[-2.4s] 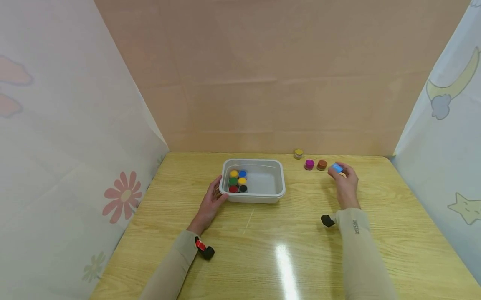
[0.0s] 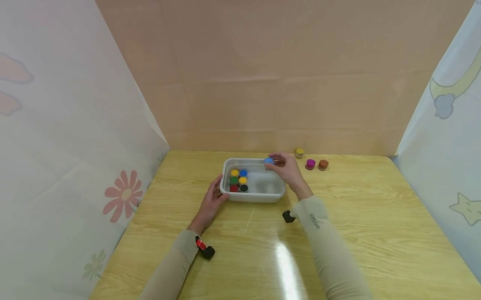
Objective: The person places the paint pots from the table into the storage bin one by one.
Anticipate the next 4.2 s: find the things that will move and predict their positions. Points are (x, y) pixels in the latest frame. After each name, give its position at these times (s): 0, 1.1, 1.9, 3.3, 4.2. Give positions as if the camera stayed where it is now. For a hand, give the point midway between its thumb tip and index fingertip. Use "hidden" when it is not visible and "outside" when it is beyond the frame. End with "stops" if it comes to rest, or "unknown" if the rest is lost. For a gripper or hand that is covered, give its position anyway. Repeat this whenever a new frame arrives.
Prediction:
light blue paint pot: (269, 163) (255, 168) (254, 174) stops
right hand: (271, 160) (257, 167) (256, 174) (257, 173) (300, 154)

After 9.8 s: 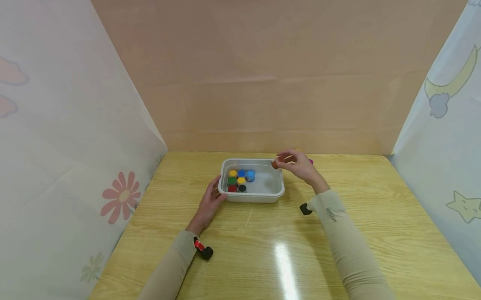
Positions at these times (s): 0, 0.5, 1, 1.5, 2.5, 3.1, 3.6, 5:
brown paint pot: (276, 164) (265, 167) (255, 171) (250, 177) (252, 179) (251, 180) stops
right hand: (282, 161) (270, 166) (259, 169) (255, 174) (253, 180) (253, 182) (253, 183) (315, 160)

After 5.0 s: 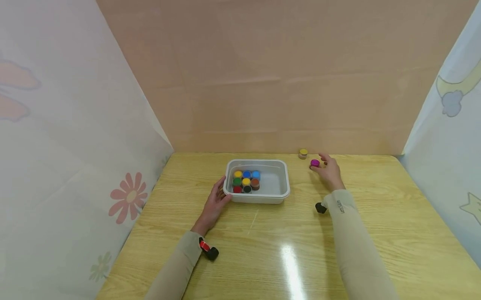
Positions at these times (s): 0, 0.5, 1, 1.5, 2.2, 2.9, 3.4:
magenta paint pot: (315, 164) (314, 165) (315, 165) (315, 161) (314, 157) (309, 156) (305, 156)
right hand: (321, 160) (318, 165) (319, 165) (318, 161) (315, 154) (311, 155) (305, 155)

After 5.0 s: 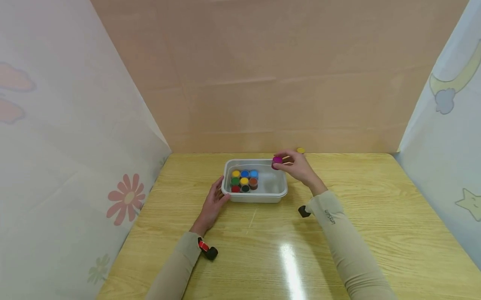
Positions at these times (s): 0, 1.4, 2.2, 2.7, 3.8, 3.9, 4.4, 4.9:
magenta paint pot: (277, 163) (260, 178) (255, 182) (256, 187) stops
right hand: (278, 161) (264, 178) (260, 185) (260, 189) (259, 191) (259, 191) (259, 191) (262, 182)

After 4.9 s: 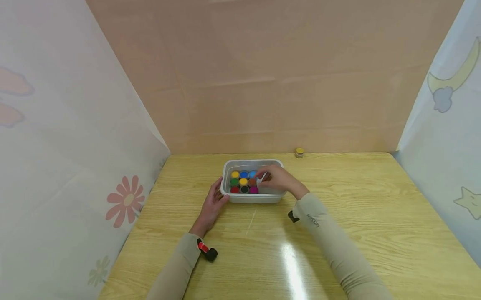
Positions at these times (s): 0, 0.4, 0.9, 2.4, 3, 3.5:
right hand: (261, 183) (274, 164) (299, 149) (300, 161) (297, 154) (295, 154)

